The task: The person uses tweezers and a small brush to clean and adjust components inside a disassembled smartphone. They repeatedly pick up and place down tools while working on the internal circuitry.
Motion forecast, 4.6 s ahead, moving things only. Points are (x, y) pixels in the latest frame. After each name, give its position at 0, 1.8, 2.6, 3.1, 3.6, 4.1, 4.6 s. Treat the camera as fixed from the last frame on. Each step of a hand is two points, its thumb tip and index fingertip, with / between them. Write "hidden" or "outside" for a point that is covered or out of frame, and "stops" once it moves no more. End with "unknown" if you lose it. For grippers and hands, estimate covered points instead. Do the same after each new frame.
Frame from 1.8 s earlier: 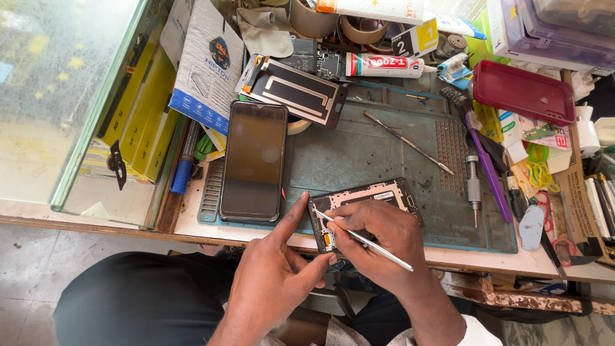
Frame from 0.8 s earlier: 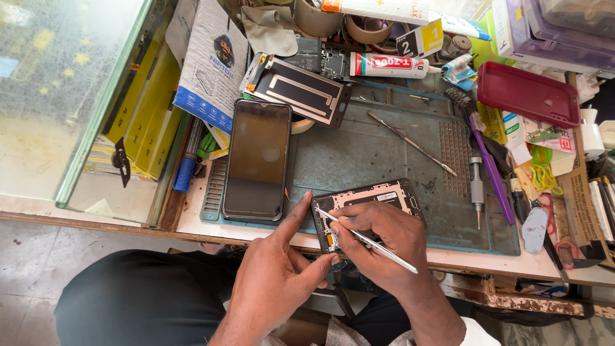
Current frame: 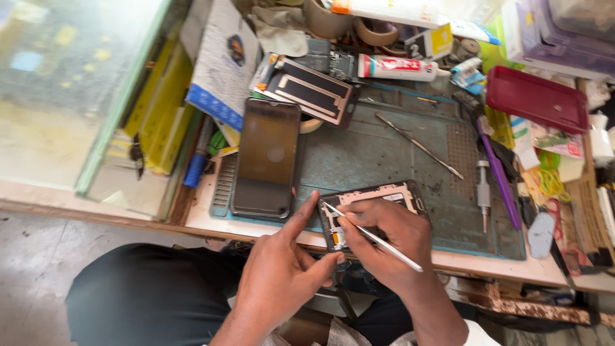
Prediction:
silver metal tweezers: (373, 236) hidden hidden (356, 190) (370, 231) (376, 238) (376, 258)
disassembled smartphone chassis: (373, 213) hidden (334, 220) (341, 222) (356, 223) (352, 220) (355, 217)
left hand: (336, 261)/(313, 186) (322, 230)/(315, 194) (335, 259)/(314, 184) (336, 260)/(314, 189) (322, 267)/(302, 193) (317, 266)/(299, 189) (316, 261)/(298, 188)

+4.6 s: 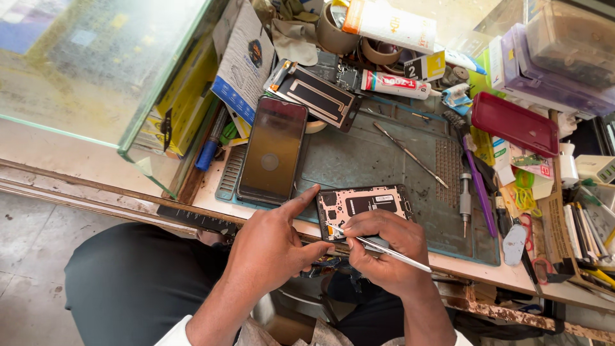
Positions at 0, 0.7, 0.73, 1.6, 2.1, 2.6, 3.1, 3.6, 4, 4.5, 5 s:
silver metal tweezers: (382, 249) (380, 250) (380, 250) (370, 246) (383, 246) (378, 237) (467, 213) (457, 169) (451, 161) (450, 174) (450, 174)
long metal spudger: (410, 156) (410, 156) (410, 156) (410, 156) (410, 156) (410, 156) (410, 156) (410, 156) (410, 156) (556, 180) (436, 180)
right hand: (351, 241)/(351, 232) (345, 237)/(351, 232) (346, 238)/(352, 233) (344, 235)/(348, 229) (347, 237)/(350, 232) (357, 231)/(359, 221) (461, 213)/(465, 212) (455, 181)/(458, 162) (438, 176)/(446, 174) (548, 183)/(555, 179) (391, 198)/(395, 188)

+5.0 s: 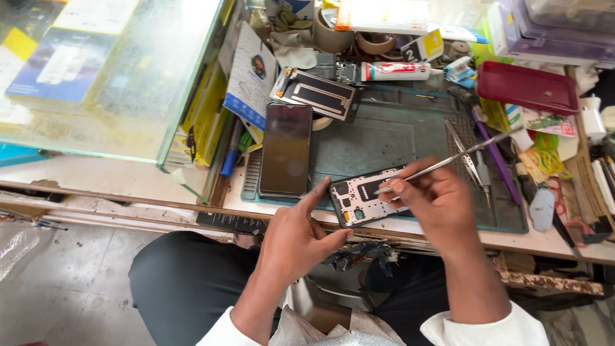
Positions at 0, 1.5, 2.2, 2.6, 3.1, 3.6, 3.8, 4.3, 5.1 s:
long metal spudger: (444, 161) (407, 187) (403, 195) (401, 198) (401, 202) (403, 191) (402, 196) (399, 185) (396, 183)
right hand: (401, 185)/(404, 174) (354, 191)/(350, 186) (351, 196)/(350, 190) (350, 197)/(350, 192) (347, 198)/(349, 191) (351, 194)/(352, 188) (349, 195)/(350, 190) (350, 190)/(350, 189) (350, 188)/(349, 188)

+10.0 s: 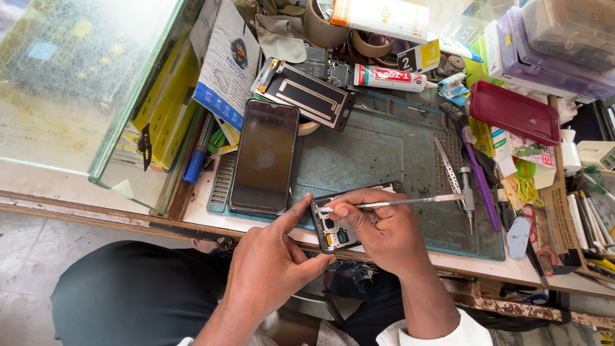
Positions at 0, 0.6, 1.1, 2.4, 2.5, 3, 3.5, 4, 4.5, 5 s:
right hand: (339, 208)/(333, 203) (340, 209)/(334, 207) (336, 214)/(334, 213) (336, 220)/(333, 216) (336, 223)/(333, 220) stops

